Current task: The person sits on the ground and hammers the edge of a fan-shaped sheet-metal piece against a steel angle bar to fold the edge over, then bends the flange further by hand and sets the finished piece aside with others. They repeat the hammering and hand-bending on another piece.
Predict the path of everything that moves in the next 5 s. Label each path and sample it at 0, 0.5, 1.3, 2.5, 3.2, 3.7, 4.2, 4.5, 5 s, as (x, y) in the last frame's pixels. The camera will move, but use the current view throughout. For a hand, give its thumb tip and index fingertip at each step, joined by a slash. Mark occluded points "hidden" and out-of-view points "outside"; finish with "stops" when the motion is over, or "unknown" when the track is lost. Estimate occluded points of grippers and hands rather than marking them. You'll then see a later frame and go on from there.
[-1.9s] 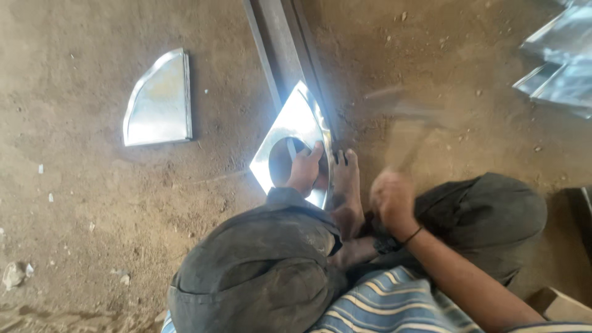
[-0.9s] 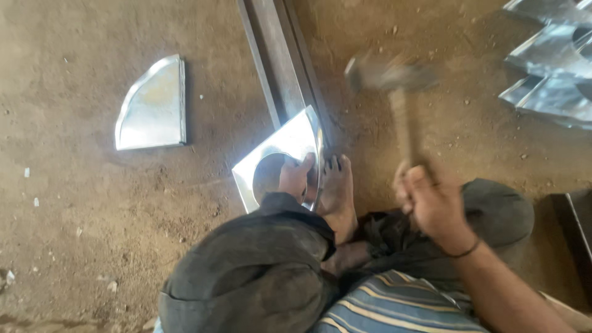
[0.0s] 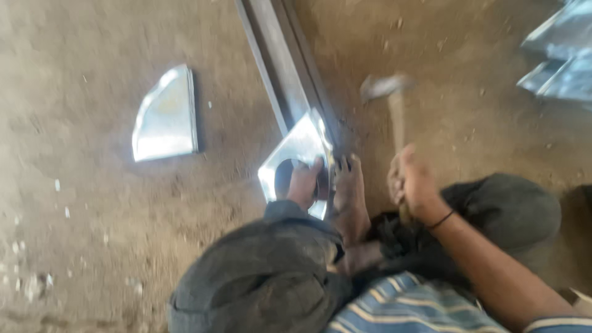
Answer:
wooden-handled hammer: (398, 130) (445, 137) (494, 92) (390, 146) (402, 163) (395, 172) (404, 172) (472, 163) (408, 154)
fan-shaped metal sheet with round hole: (298, 174) (297, 168) (295, 167) (278, 126) (267, 79) (286, 91) (284, 94) (282, 101) (289, 113)
left hand: (321, 158)/(322, 170) (315, 148)/(322, 158) (317, 159)/(320, 172) (309, 123)/(311, 120) (244, 97)/(259, 97) (234, 126)/(256, 114) (230, 129)/(254, 116) (219, 133)/(250, 123) (225, 134)/(247, 127)
right hand: (407, 155)/(393, 176) (417, 168)/(402, 182) (469, 144)/(437, 158) (391, 174)/(394, 192) (393, 177)/(397, 185) (397, 180)/(395, 183) (399, 182)/(399, 179) (433, 173)/(429, 175) (391, 170)/(400, 188)

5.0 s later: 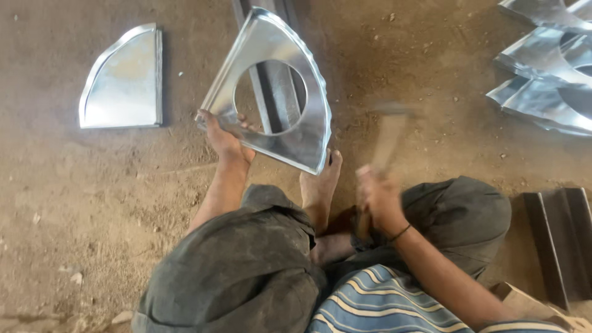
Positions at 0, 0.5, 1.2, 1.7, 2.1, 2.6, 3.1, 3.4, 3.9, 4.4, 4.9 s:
wooden-handled hammer: (384, 153) (364, 147) (393, 124) (374, 145) (382, 133) (368, 137) (362, 139) (376, 155) (422, 147) hidden hidden
fan-shaped metal sheet with round hole: (270, 97) (262, 111) (274, 138) (279, 154) (279, 161) (271, 157) (174, 37) outside hidden (289, 160) (214, 57)
left hand: (199, 110)/(224, 107) (196, 118)/(221, 115) (203, 118)/(228, 124) (215, 119)/(234, 128) (216, 121)/(231, 138) (208, 119)/(229, 131) (77, 90)/(120, 64) outside unknown
right hand: (367, 167)/(373, 185) (354, 165)/(360, 172) (379, 140)/(380, 148) (364, 162)/(374, 167) (372, 152)/(384, 162) (362, 156)/(369, 157) (359, 147)/(363, 154) (373, 156)/(377, 161) (408, 157)/(412, 148) (362, 105)/(360, 98) unknown

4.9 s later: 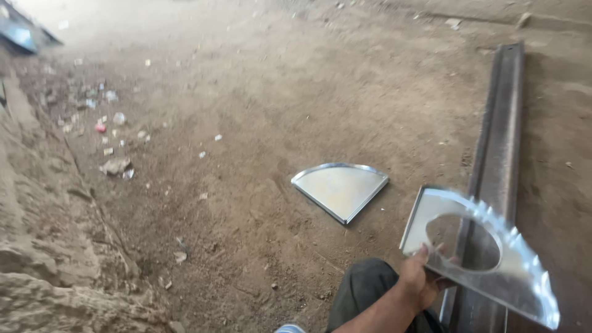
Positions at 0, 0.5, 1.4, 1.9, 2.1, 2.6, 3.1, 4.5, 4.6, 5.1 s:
fan-shaped metal sheet with round hole: (464, 244) (462, 245) (512, 314) (515, 323) (509, 318) (502, 303) (501, 298) (291, 255) (299, 255) (302, 256)
fan-shaped metal sheet with round hole: outside outside outside outside outside outside outside outside outside (522, 272)
left hand: (425, 239)/(452, 241) (425, 247)/(448, 247) (448, 288)/(463, 298) (460, 269)/(438, 241) (459, 258)/(442, 248) (442, 252)/(431, 252) (442, 248)/(430, 241) (319, 269)/(299, 252) (334, 258)/(314, 245) (442, 241)/(451, 252)

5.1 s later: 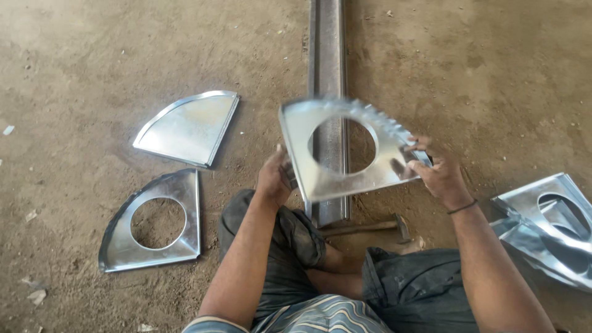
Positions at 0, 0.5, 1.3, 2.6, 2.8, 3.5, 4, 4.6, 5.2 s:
fan-shaped metal sheet with round hole: (342, 145) (345, 170) (344, 171) (177, 189) (177, 205) (164, 223) stops
fan-shaped metal sheet with round hole: (560, 215) (560, 215) (560, 215) (579, 224) (574, 204) (352, 161) (355, 165) (346, 168) (345, 161)
left hand: (278, 147)/(295, 150) (302, 147)/(278, 129) (300, 139)/(293, 143) (216, 192)/(197, 194) (202, 189)/(187, 192) (288, 153)/(287, 156) (323, 165)/(322, 161) (283, 162)/(287, 170) (290, 149)/(280, 156)
right hand: (413, 161)/(411, 142) (393, 146)/(397, 142) (391, 141)/(397, 145) (518, 216)/(520, 216) (530, 177)/(529, 175) (398, 186)/(399, 171) (382, 187)/(403, 181) (399, 158)/(392, 164) (395, 160)/(393, 163)

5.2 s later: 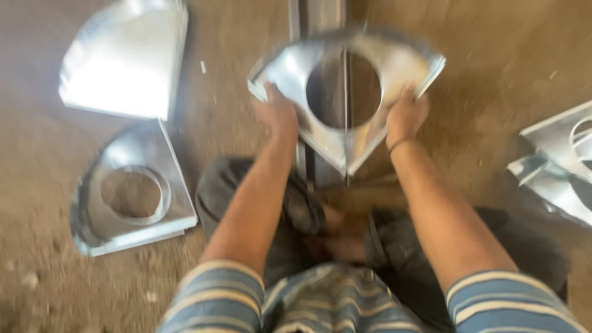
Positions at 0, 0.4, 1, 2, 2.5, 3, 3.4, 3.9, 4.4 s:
fan-shaped metal sheet with round hole: (344, 90) (354, 98) (334, 116) (274, 138) (125, 186) (118, 193) (124, 191) stops
fan-shaped metal sheet with round hole: (575, 143) (575, 143) (575, 143) hidden hidden hidden outside (591, 137) (351, 44)
left hand: (268, 76)/(257, 86) (295, 54)/(280, 63) (263, 99)/(257, 99) (308, 204)/(287, 179) (187, 195)/(140, 185) (173, 177)/(129, 177) (338, 165)/(335, 134) (342, 169)/(342, 135) (239, 106)/(288, 83)
right hand: (412, 83)/(408, 85) (406, 55)/(419, 60) (377, 53)/(389, 63) (405, 112)/(412, 109) unknown

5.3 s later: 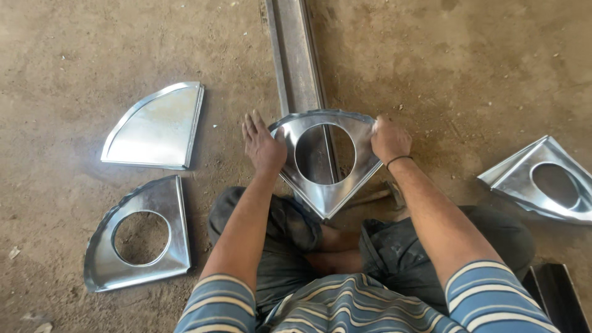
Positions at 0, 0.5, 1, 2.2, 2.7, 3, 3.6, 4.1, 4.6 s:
fan-shaped metal sheet with round hole: (325, 154) (326, 151) (324, 141) (292, 153) (248, 179) (219, 196) (149, 237) stops
fan-shaped metal sheet with round hole: (555, 185) (555, 185) (555, 185) (555, 185) (566, 187) (567, 185) (345, 134) (326, 143) (331, 144)
left hand: (283, 128)/(251, 109) (272, 153)/(281, 158) (275, 139)/(256, 148) (328, 209)/(316, 166) unknown
right hand: (375, 128)/(377, 119) (376, 132)/(370, 135) (370, 120)/(393, 114) (356, 133)/(361, 144) (502, 192)/(519, 182) (512, 193)/(508, 189) (455, 172)/(453, 176) (389, 126)/(379, 130) (384, 121)/(378, 122)

